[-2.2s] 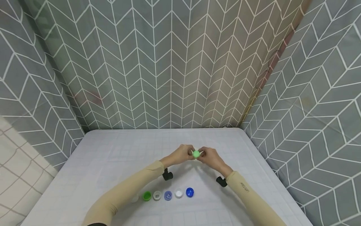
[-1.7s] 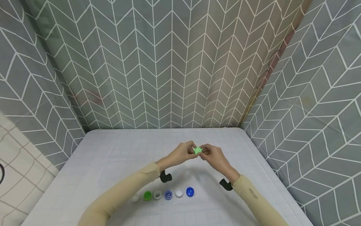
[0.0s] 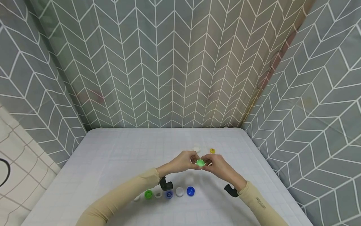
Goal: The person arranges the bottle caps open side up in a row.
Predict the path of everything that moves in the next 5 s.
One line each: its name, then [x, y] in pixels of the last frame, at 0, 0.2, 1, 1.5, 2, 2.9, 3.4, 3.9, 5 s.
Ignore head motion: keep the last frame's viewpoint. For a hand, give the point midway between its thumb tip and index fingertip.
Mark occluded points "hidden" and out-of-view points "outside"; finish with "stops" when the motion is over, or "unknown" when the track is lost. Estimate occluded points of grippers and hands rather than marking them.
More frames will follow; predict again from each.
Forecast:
light green bottle cap: [200, 163] [203, 169] [202, 186] [202, 188] stops
left hand: [200, 167] [201, 174] [201, 191] [201, 193] [200, 177] [191, 150] [193, 151] [193, 153] [196, 149]
right hand: [200, 166] [202, 174] [202, 191] [201, 193] [200, 174] [202, 151] [199, 150] [197, 153] [200, 149]

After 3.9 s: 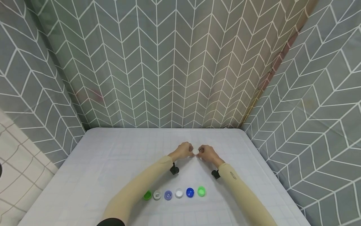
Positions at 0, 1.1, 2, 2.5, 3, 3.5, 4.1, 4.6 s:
large white bottle cap: [196, 151] [198, 148] [199, 152] [203, 155] [208, 166] [213, 182] [213, 190] [212, 190]
left hand: [193, 154] [196, 150] [197, 153] [200, 157] [206, 170] [211, 186] [212, 193] [212, 194]
right hand: [197, 154] [200, 150] [201, 154] [204, 157] [209, 170] [214, 185] [213, 193] [213, 194]

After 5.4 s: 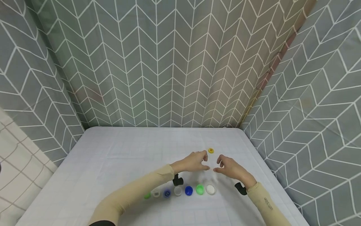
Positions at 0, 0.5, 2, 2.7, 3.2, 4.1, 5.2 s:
small yellow bottle cap: [211, 151] [211, 151] [211, 151] [209, 150] [208, 149] [205, 150] [214, 162]
left hand: [207, 167] [206, 155] [208, 154] [208, 152] [207, 152] [206, 152] [214, 166]
right hand: [216, 169] [219, 154] [211, 154] [210, 152] [209, 150] [206, 155] [215, 166]

